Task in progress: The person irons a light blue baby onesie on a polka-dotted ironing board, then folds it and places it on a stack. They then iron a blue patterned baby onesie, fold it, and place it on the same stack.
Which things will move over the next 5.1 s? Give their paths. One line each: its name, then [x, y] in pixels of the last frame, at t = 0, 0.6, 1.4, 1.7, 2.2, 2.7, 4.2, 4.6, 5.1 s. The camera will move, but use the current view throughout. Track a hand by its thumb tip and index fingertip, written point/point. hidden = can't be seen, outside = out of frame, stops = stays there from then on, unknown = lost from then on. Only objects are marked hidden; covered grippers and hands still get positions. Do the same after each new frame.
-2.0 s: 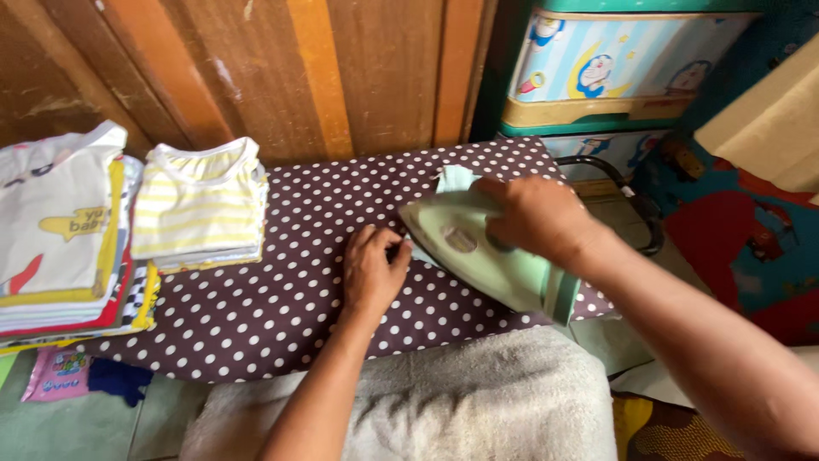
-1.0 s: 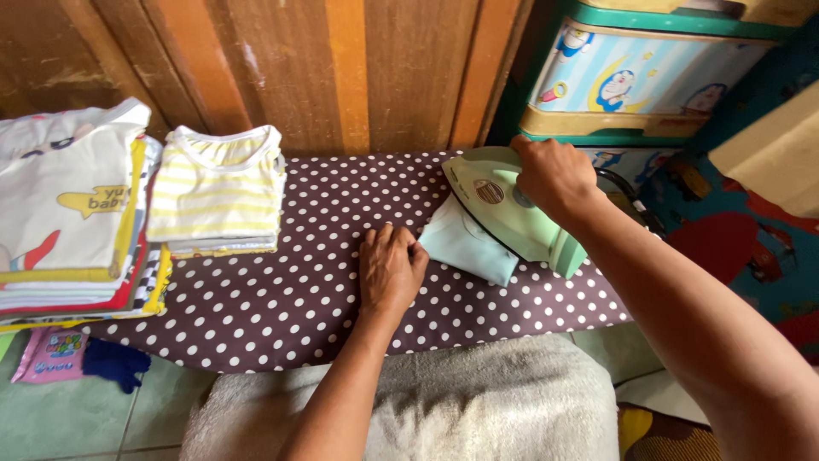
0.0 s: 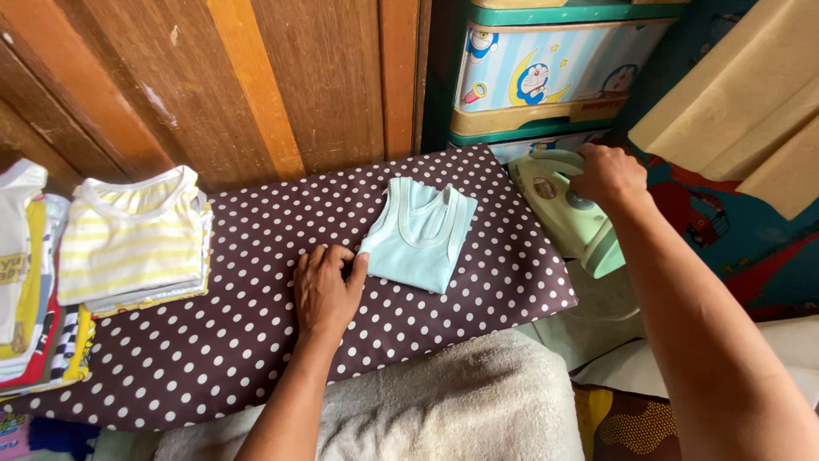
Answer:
light blue sleeveless baby onesie: [420, 236] [408, 240] [138, 227] [127, 225] stops
blue patterned baby onesie with red trim: hidden outside outside outside outside outside [308, 286] [282, 240] [334, 233]
left hand: [367, 254]/[349, 265] [374, 247]/[354, 239] [49, 260]/[34, 231] [41, 260]/[22, 230] outside outside [310, 224]/[312, 176] [255, 137]/[234, 136] [134, 114]/[111, 110]
right hand: [576, 182]/[576, 152] [417, 226]/[440, 226] [140, 226]/[149, 201] [145, 243]/[152, 196] outside outside [310, 181]/[316, 170] [311, 296]/[337, 269] [450, 189]/[444, 169]

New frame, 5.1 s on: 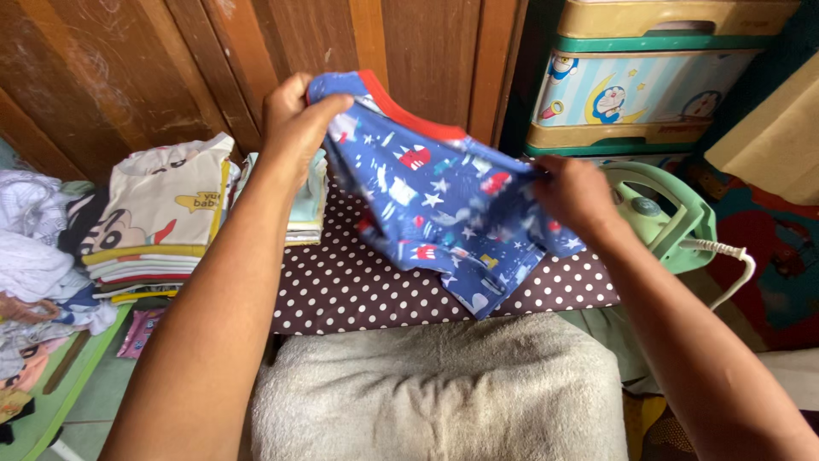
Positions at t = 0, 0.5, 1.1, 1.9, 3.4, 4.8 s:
blue patterned baby onesie with red trim: [442, 205] [467, 218] [482, 90] [462, 227] stops
left hand: [347, 98]/[334, 94] [336, 141]/[335, 139] [323, 63]/[320, 52] [371, 260]/[352, 262] [401, 207]/[389, 190] [475, 251]/[449, 208]
right hand: [540, 183]/[536, 166] [575, 181]/[578, 173] [673, 58]/[657, 51] [574, 271]/[565, 271] [494, 222]/[503, 197] [531, 236]/[555, 209]

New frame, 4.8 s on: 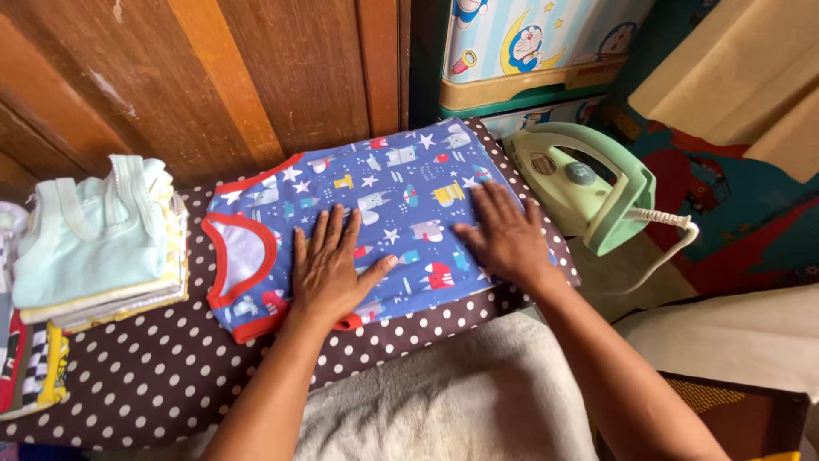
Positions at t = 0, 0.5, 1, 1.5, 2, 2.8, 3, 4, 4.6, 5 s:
green clothes iron: [582, 184] [582, 184] [578, 184] [402, 274] [442, 261] [314, 296] [294, 295] [358, 267] [466, 232] [449, 279]
left hand: [394, 261]/[351, 209] [447, 308]/[413, 239] [465, 312]/[440, 251] [328, 343]/[294, 294] [229, 324]/[194, 303] [228, 342]/[174, 317] [230, 353]/[199, 339] [215, 358]/[206, 357] [221, 358]/[211, 355] [342, 353]/[337, 339]
right hand: [457, 228]/[479, 186] [496, 210]/[505, 172] [572, 152]/[580, 117] [405, 242]/[373, 203] [447, 239]/[440, 201] [323, 270]/[304, 239] [299, 270]/[283, 241] [365, 241]/[351, 219] [477, 209]/[465, 182] [455, 256]/[444, 229]

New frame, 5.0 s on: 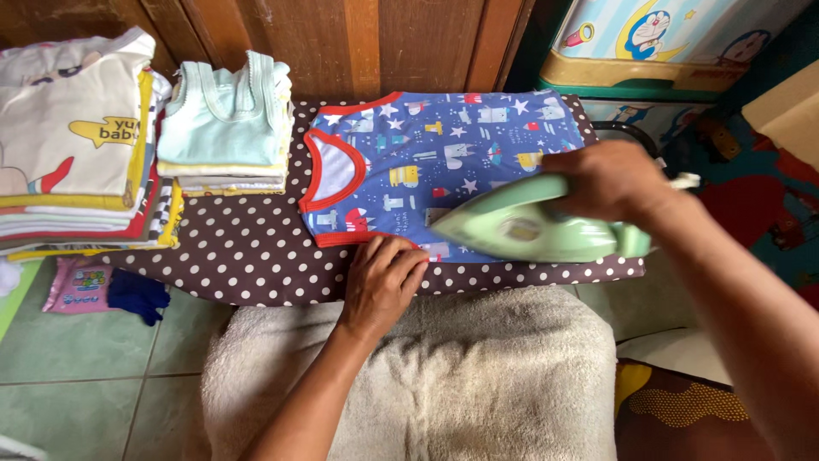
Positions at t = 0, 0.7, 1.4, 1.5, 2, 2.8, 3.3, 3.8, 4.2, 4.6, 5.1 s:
green clothes iron: [540, 224] [533, 191] [449, 137] [435, 123] [382, 109] [507, 133] [507, 99] [490, 122] [575, 152] [564, 198] [505, 216]
left hand: [425, 266]/[423, 252] [378, 152]/[370, 129] [349, 142]/[321, 112] [347, 142]/[315, 111] [342, 143]/[301, 102] [364, 120]/[344, 93] [370, 124]/[342, 95] [424, 164]/[394, 129] [419, 165]/[397, 136] [410, 168]/[397, 140] [360, 201]/[349, 171]
right hand: [548, 206]/[542, 179] [539, 177]/[544, 146] [457, 109]/[442, 85] [447, 91]/[436, 71] [390, 80]/[379, 64] [520, 115]/[514, 84] [527, 69]/[520, 53] [509, 94]/[499, 77] [596, 132]/[581, 100] [580, 174]/[565, 151] [516, 194]/[508, 175]

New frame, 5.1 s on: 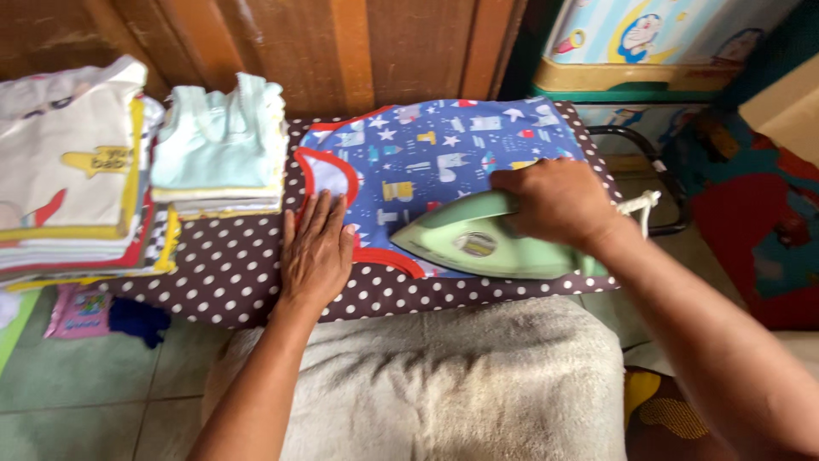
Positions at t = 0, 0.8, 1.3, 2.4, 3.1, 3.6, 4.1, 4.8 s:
green clothes iron: [496, 238] [415, 225] [390, 221] [505, 254] [510, 206] [610, 169] [603, 190] [574, 181]
blue patterned baby onesie with red trim: [435, 179] [435, 179] [435, 179] [435, 179] [435, 179] [451, 175] [458, 210] [459, 232]
left hand: [352, 227]/[340, 197] [292, 249]/[267, 211] [290, 253]/[266, 210] [379, 231]/[379, 199] [405, 238]/[395, 203] [511, 225]/[515, 184] [545, 287]/[543, 233] [510, 135]/[500, 129]
right hand: [506, 216]/[498, 197] [419, 200]/[407, 184] [391, 198]/[378, 181] [512, 234]/[512, 212] [531, 185]/[528, 163] [639, 139]/[640, 124] [628, 166]/[618, 140] [594, 161]/[575, 134]

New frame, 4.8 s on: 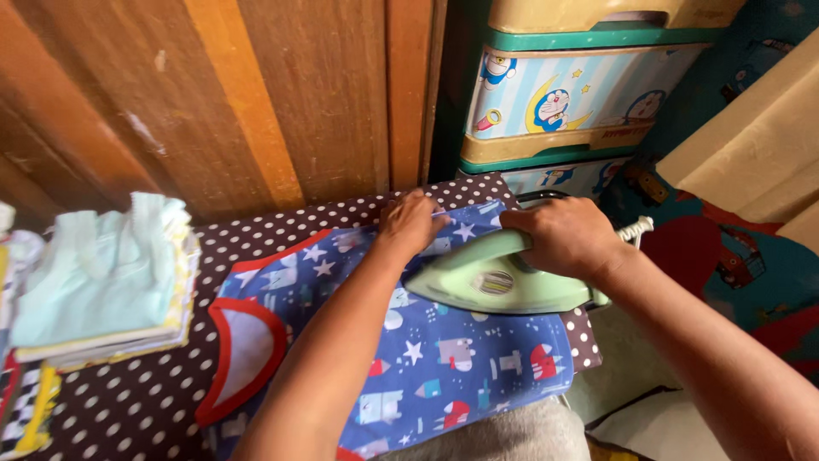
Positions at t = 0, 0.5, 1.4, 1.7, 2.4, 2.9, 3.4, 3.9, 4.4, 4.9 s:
green clothes iron: [509, 274] [516, 250] [491, 236] [482, 233] [399, 241] [347, 269] [305, 279] [337, 275] [467, 295] [361, 338]
blue patterned baby onesie with red trim: [403, 333] [406, 320] [396, 326] [398, 331] [376, 338] [374, 346] [374, 346] [377, 347] [376, 356] [367, 395]
left hand: [445, 221]/[435, 215] [449, 207]/[443, 203] [385, 216]/[375, 217] [364, 230]/[355, 228] [271, 250]/[262, 252] [226, 266]/[232, 241] [216, 340]/[212, 319] [223, 343]/[215, 321] [252, 416]/[239, 407] [231, 414]/[223, 412]
right hand: [525, 252]/[503, 224] [534, 232]/[524, 207] [504, 215]/[485, 193] [496, 212]/[478, 187] [412, 217]/[410, 198] [354, 245]/[366, 228] [309, 245]/[317, 238] [334, 242]/[328, 228] [473, 278]/[464, 252] [366, 304]/[359, 288]

